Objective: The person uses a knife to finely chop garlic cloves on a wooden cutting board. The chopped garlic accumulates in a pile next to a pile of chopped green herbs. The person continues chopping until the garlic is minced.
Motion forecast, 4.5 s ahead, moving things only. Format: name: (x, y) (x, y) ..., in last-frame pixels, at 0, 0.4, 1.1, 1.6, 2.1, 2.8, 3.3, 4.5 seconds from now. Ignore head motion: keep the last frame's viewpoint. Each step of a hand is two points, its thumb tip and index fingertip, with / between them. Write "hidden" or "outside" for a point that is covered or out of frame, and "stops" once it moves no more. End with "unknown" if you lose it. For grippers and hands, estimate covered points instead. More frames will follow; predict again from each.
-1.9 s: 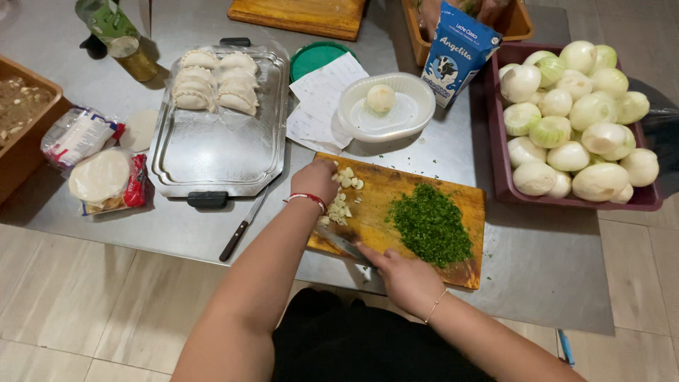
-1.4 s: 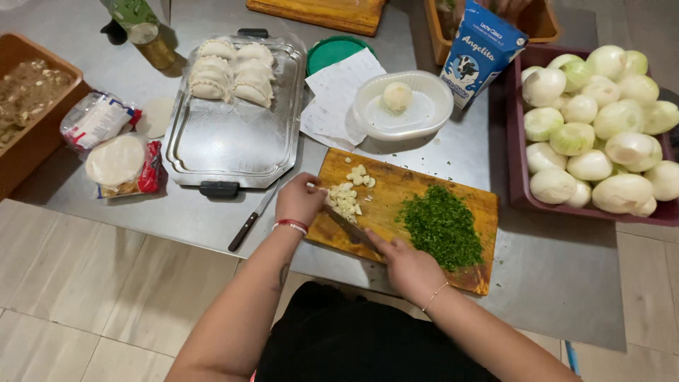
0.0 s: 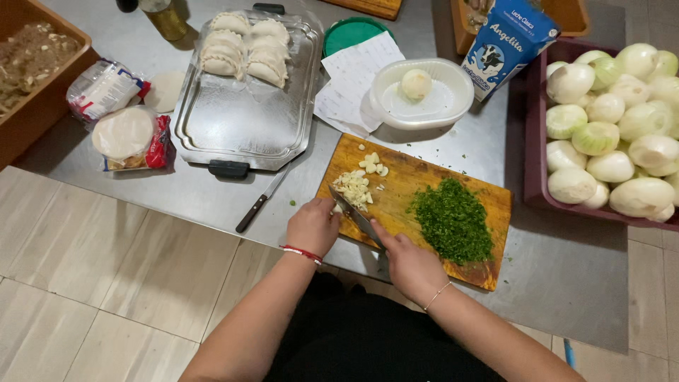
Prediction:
right hand: (390, 253)/(372, 221) (389, 258)/(371, 225) (400, 262)/(371, 225) stops

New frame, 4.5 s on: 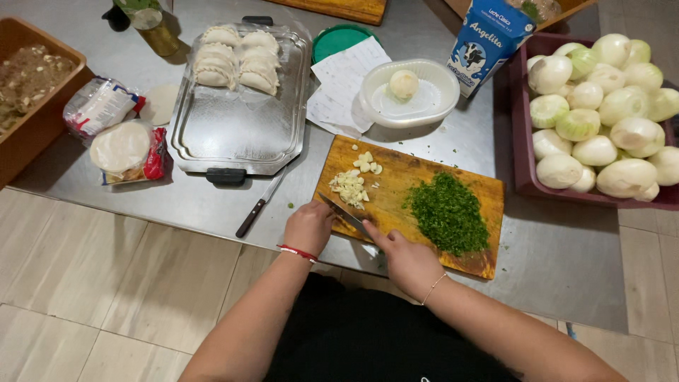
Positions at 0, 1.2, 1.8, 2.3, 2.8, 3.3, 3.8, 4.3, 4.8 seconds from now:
large kitchen knife: (351, 220) (351, 217) (348, 221) (355, 220) (353, 222) (367, 221) (363, 237) (369, 220) (357, 215)
left hand: (331, 217)/(327, 217) (333, 218)/(327, 218) (329, 216)/(325, 218) (330, 213)/(326, 216) (328, 213)/(327, 214) (334, 191)/(335, 185) (357, 173)/(363, 168) (323, 215)/(328, 212) (330, 217)/(328, 219)
right hand: (395, 254)/(366, 223) (392, 251)/(366, 220) (394, 253)/(363, 224) (395, 253)/(370, 223) (397, 255)/(367, 226) (405, 258)/(383, 226) (405, 267)/(372, 232) (404, 250)/(384, 223) (396, 249)/(370, 221)

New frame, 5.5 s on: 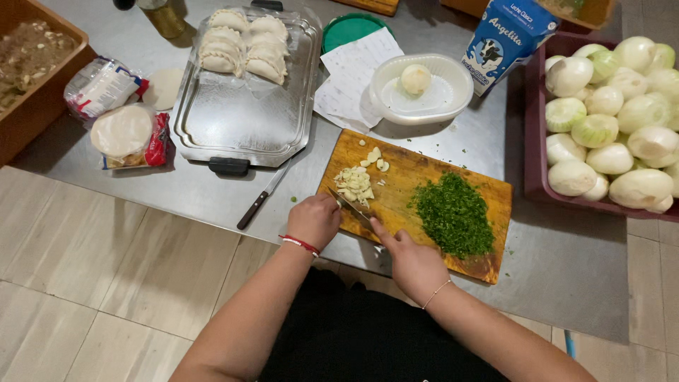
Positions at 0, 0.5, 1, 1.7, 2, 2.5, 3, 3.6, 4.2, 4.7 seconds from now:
large kitchen knife: (359, 213) (358, 213) (359, 213) (357, 214) (356, 216) (358, 214) (357, 216) (363, 229) (366, 214) (359, 213)
left hand: (335, 210)/(330, 214) (334, 209)/(330, 214) (334, 209)/(330, 214) (333, 208)/(329, 212) (333, 207)/(331, 212) (333, 209)/(329, 211) (333, 207)/(331, 209) (350, 157)/(361, 154) (334, 202)/(334, 200) (331, 206)/(330, 203)
right hand: (402, 252)/(374, 220) (403, 254)/(373, 221) (405, 255)/(374, 221) (405, 252)/(373, 220) (402, 254)/(372, 223) (403, 252)/(373, 221) (400, 250)/(373, 222) (407, 272)/(375, 228) (408, 253)/(382, 217) (394, 247)/(374, 218)

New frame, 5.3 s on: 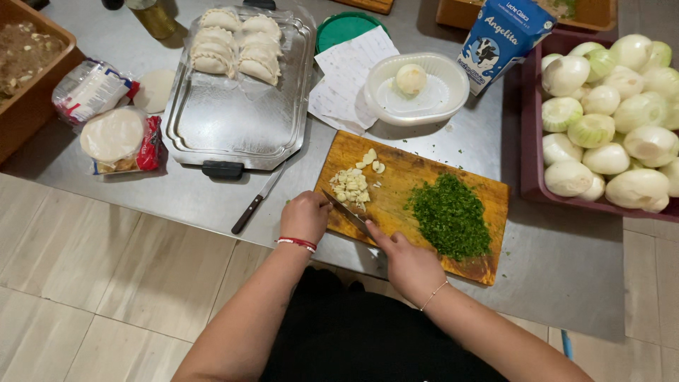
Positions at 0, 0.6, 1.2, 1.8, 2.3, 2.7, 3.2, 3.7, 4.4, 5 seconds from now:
right hand: (396, 253)/(368, 223) (391, 253)/(368, 223) (389, 253)/(368, 222) (388, 253)/(365, 223) (387, 254)/(365, 226) (388, 251)/(368, 222) (391, 251)/(366, 222) (395, 250)/(378, 217) (380, 251)/(365, 217) (375, 254)/(362, 220)

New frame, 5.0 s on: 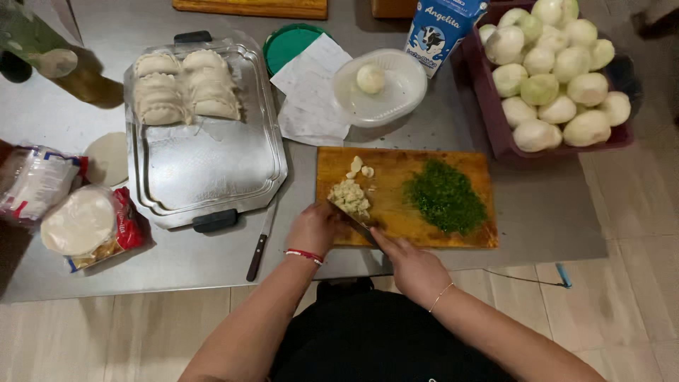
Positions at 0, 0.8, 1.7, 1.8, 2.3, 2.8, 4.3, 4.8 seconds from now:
left hand: (335, 217)/(334, 216) (337, 218)/(333, 219) (345, 177)/(346, 172) (346, 177)/(345, 171) (340, 225)/(342, 222) (342, 223)/(336, 224) (337, 224)/(334, 225) (337, 224)/(334, 227)
right hand: (395, 258)/(372, 229) (388, 261)/(371, 230) (390, 256)/(371, 229) (395, 254)/(374, 227) (397, 255)/(385, 223) (394, 261)/(380, 230) (396, 267)/(377, 234) (397, 269)/(377, 236)

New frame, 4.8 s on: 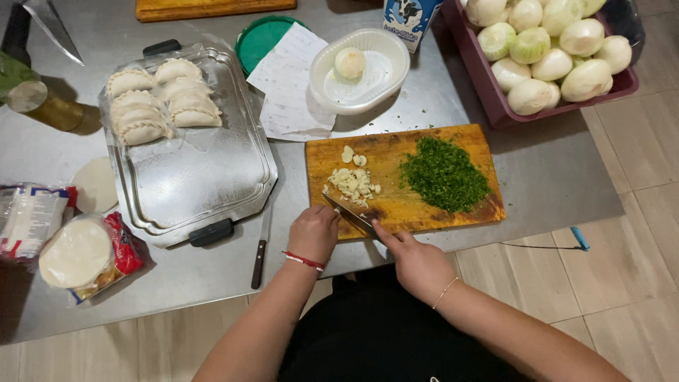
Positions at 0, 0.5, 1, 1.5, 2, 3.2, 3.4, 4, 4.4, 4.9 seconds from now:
large kitchen knife: (355, 219) (356, 223) (354, 222) (365, 214) (365, 217) (357, 216) (357, 216) (357, 221) (357, 220) (369, 213)
left hand: (335, 218)/(333, 221) (336, 218)/(333, 221) (334, 219)/(333, 222) (335, 221)/(332, 219) (334, 216)/(336, 210) (340, 213)/(337, 213) (340, 212)/(335, 212) (336, 215)/(335, 217) (334, 215)/(331, 219) (329, 192)/(333, 187)
right hand: (402, 257)/(376, 225) (402, 260)/(376, 229) (400, 261)/(374, 229) (399, 249)/(380, 217) (397, 254)/(382, 222) (401, 257)/(375, 221) (402, 258)/(375, 222) (401, 261)/(374, 226) (401, 260)/(376, 225) (409, 246)/(388, 218)

